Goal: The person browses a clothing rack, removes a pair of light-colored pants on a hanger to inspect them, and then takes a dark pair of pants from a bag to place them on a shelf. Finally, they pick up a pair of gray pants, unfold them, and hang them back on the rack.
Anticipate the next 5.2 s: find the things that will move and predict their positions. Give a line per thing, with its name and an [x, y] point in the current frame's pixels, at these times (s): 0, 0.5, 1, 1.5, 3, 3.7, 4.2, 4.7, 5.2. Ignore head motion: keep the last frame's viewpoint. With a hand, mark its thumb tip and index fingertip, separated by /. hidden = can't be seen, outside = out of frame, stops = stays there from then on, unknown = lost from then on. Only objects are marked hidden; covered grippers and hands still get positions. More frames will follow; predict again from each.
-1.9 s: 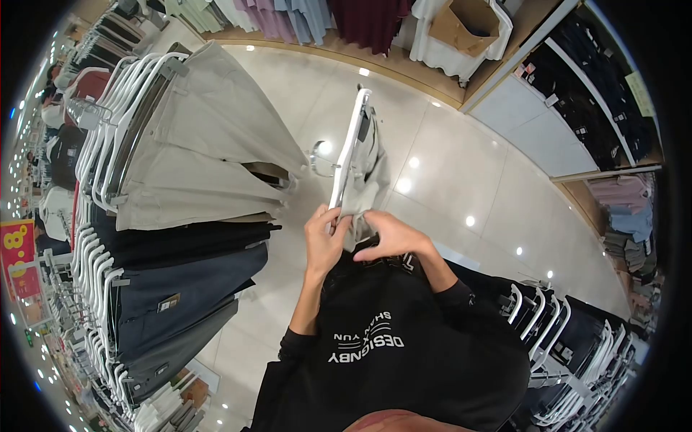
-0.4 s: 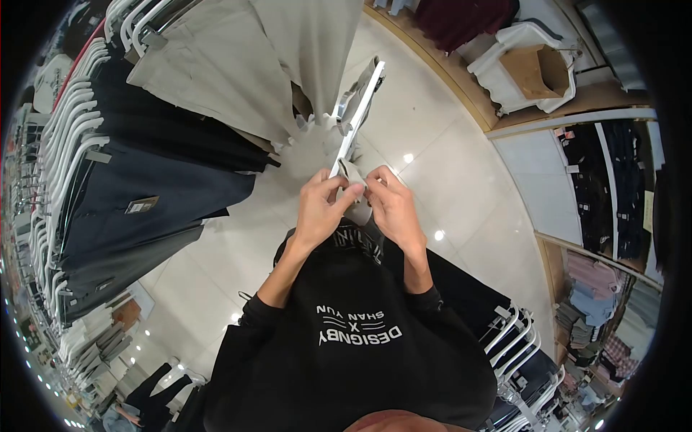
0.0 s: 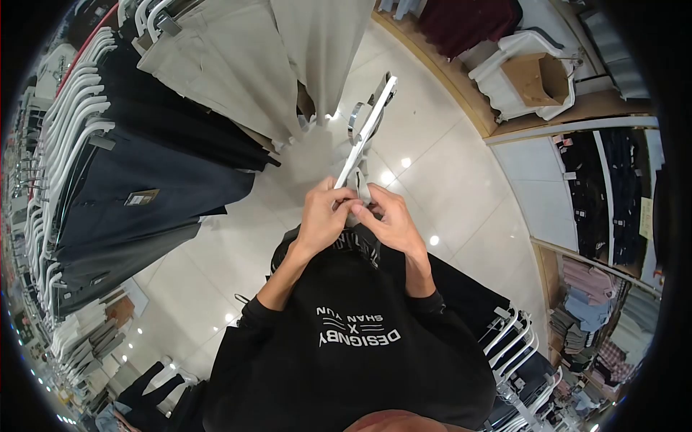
light gray pants on white hanger: [361, 157] [351, 170] [345, 179] [351, 170] [354, 177] [335, 173] [322, 172] [311, 162] [331, 158]
left hand: [357, 202]/[355, 198] [334, 193]/[334, 191] [346, 198]/[334, 194] [332, 187]/[331, 194] [336, 190]/[346, 190] [332, 194]/[332, 203] [319, 189]/[311, 204] [310, 188]/[297, 197] [335, 184]/[318, 195]
right hand: [360, 205]/[358, 197] [392, 188]/[389, 183] [383, 173]/[373, 164] [388, 206]/[385, 194] [395, 212]/[393, 174] [383, 202]/[381, 166] [381, 209]/[374, 183] [377, 208]/[369, 180] [383, 196]/[384, 161]

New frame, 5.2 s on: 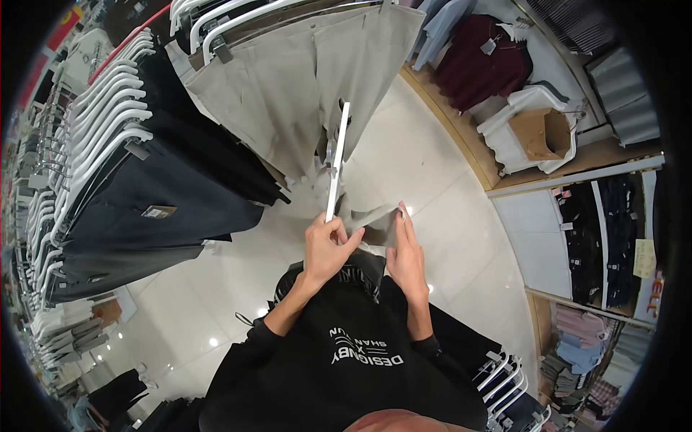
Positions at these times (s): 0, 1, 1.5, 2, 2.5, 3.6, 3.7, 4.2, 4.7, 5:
light gray pants on white hanger: [351, 207] [403, 160] [423, 99] [326, 19] [353, 17] [573, 215] stops
left hand: [356, 232]/[340, 241] [455, 217]/[456, 205] [428, 188]/[426, 183] [356, 184]/[352, 179] [339, 190]/[338, 183] [503, 213]/[497, 213] [484, 201]/[478, 203] [440, 166]/[434, 164] [483, 223]/[480, 221] [452, 217]/[448, 213]
right hand: [396, 247]/[400, 215] [438, 153]/[432, 154] [454, 64]/[454, 56] outside outside [447, 250]/[443, 253] [466, 245]/[463, 246] [403, 264]/[397, 267] [366, 207]/[361, 205] [359, 208]/[357, 205]

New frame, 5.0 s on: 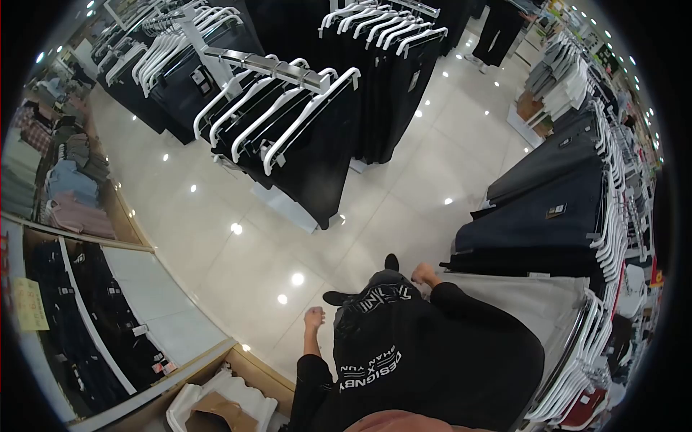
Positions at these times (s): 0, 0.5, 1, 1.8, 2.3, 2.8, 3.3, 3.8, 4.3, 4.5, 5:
left hand: [319, 307]/[322, 309] [357, 324]/[359, 328] [379, 245]/[378, 252] [389, 174]/[388, 182] [413, 174]/[416, 183] [435, 145]/[435, 151] [414, 116]/[416, 124] [446, 136]/[450, 138] [438, 104]/[440, 109] [436, 92]/[437, 97] [465, 84]/[465, 86]
right hand: [415, 280]/[417, 282] [439, 250]/[440, 253] [446, 234]/[443, 232] [467, 181]/[461, 182] [476, 141]/[471, 141] [446, 40]/[444, 43] [432, 14]/[431, 15] [419, 16]/[413, 14] [416, 17]/[409, 15] [415, 17]/[410, 13] [429, 20]/[418, 13]

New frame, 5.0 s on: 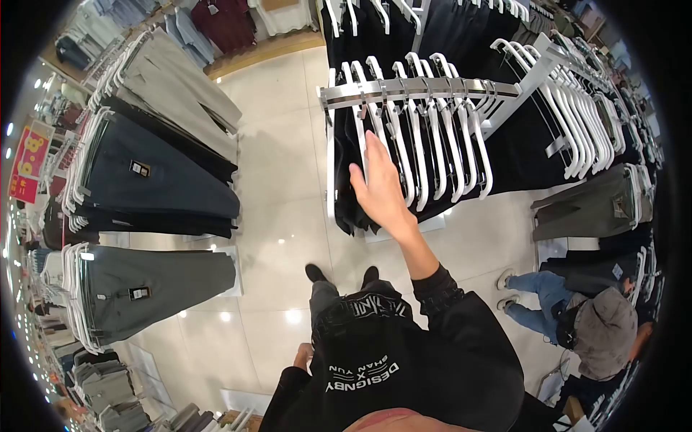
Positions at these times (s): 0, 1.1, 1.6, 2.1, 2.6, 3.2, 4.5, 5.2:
dark navy pants on white hanger: [362, 162] [350, 259] [332, 272] [307, 305] [304, 316] [305, 322] [302, 323] [307, 332]
left hand: [316, 343]/[315, 343] [297, 292]/[301, 285] [295, 290]/[298, 283] [296, 350]/[300, 339] [292, 370]/[305, 355] [287, 376]/[297, 363] [270, 377]/[271, 368] [276, 379]/[276, 373]
right hand: [356, 165]/[372, 133] [349, 281]/[344, 272] [300, 318]/[296, 306] [343, 351]/[342, 331] [328, 364]/[322, 349] [320, 369]/[323, 362] [326, 370]/[323, 359] [333, 373]/[330, 363]

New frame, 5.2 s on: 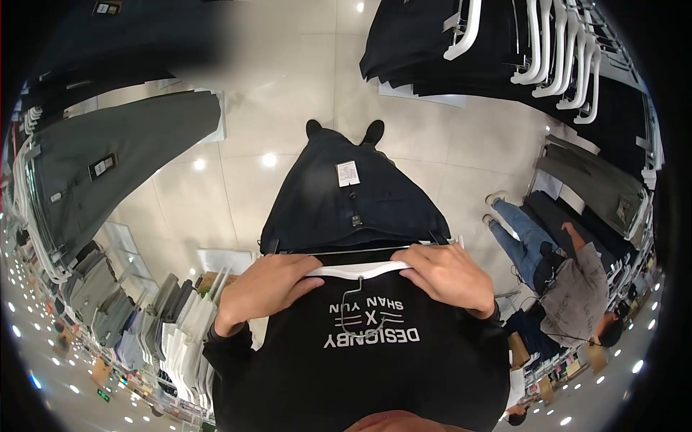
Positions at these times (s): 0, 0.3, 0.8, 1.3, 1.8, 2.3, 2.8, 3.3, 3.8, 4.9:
dark navy pants on white hanger: [351, 200] [343, 181] [238, 105] [212, 11] outside [385, 38] [388, 180] [442, 209] [405, 228] [440, 244]
left hand: [321, 281]/[317, 269] [303, 246]/[306, 247] [360, 126]/[340, 88] [351, 70]/outside [224, 40]/[230, 62] [198, 70]/[215, 101] [98, 89]/[140, 44] [245, 211]/[235, 83] [88, 249]/[179, 34] [85, 70]/[157, 27]
right hand: [406, 273]/[403, 257] [454, 200]/[462, 183] [370, 225]/[388, 150] [568, 48]/[547, 46] unknown

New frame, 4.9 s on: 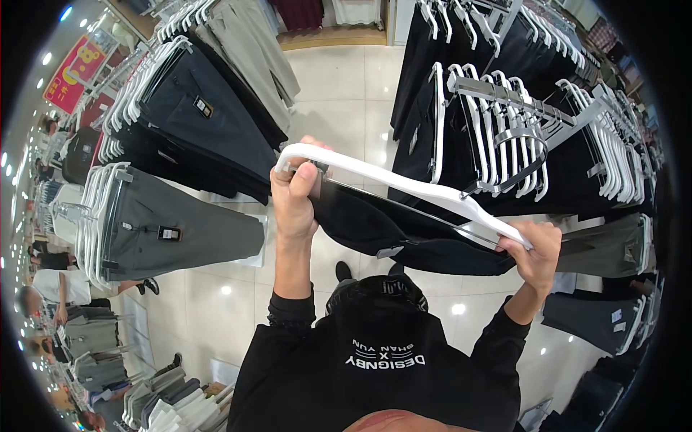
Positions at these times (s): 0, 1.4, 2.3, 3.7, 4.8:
dark navy pants on white hanger: [400, 238] [421, 206] [444, 165] [459, 275] [459, 203]
left hand: [310, 165]/[322, 165] [407, 227]/[403, 220] [350, 202]/[353, 214] [357, 259]/[357, 260] [456, 163]/[448, 152]
right hand: [494, 243]/[504, 230] [499, 186]/[498, 185] [576, 163]/[569, 163] [532, 312]/[534, 315] [484, 165]/[489, 176]

